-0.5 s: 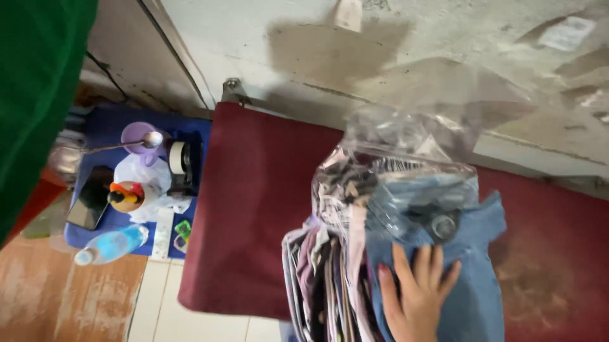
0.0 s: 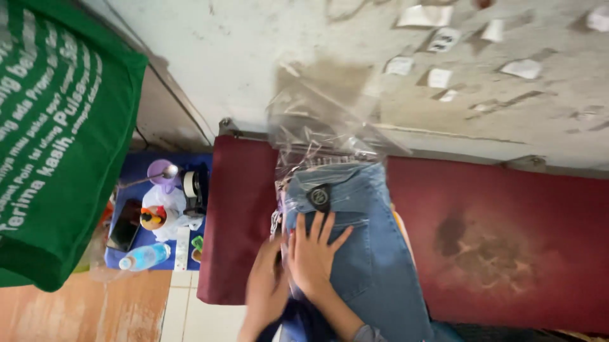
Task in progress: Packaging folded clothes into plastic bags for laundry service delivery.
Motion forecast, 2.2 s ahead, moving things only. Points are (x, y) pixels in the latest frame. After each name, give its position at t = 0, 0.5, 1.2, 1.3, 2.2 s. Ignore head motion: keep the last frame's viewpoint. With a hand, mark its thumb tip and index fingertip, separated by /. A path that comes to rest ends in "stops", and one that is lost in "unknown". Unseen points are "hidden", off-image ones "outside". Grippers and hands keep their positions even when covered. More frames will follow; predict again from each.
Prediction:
clear plastic bag: (325, 133) (325, 133) (346, 142) stops
left hand: (289, 265)/(286, 237) (341, 234)/(352, 213) (354, 247)/(366, 234) (357, 246)/(366, 229) (357, 238)/(357, 209)
right hand: (293, 235)/(304, 215) (392, 258)/(382, 252) (370, 210)/(364, 199) (366, 202)/(364, 195) (363, 199)/(372, 198)

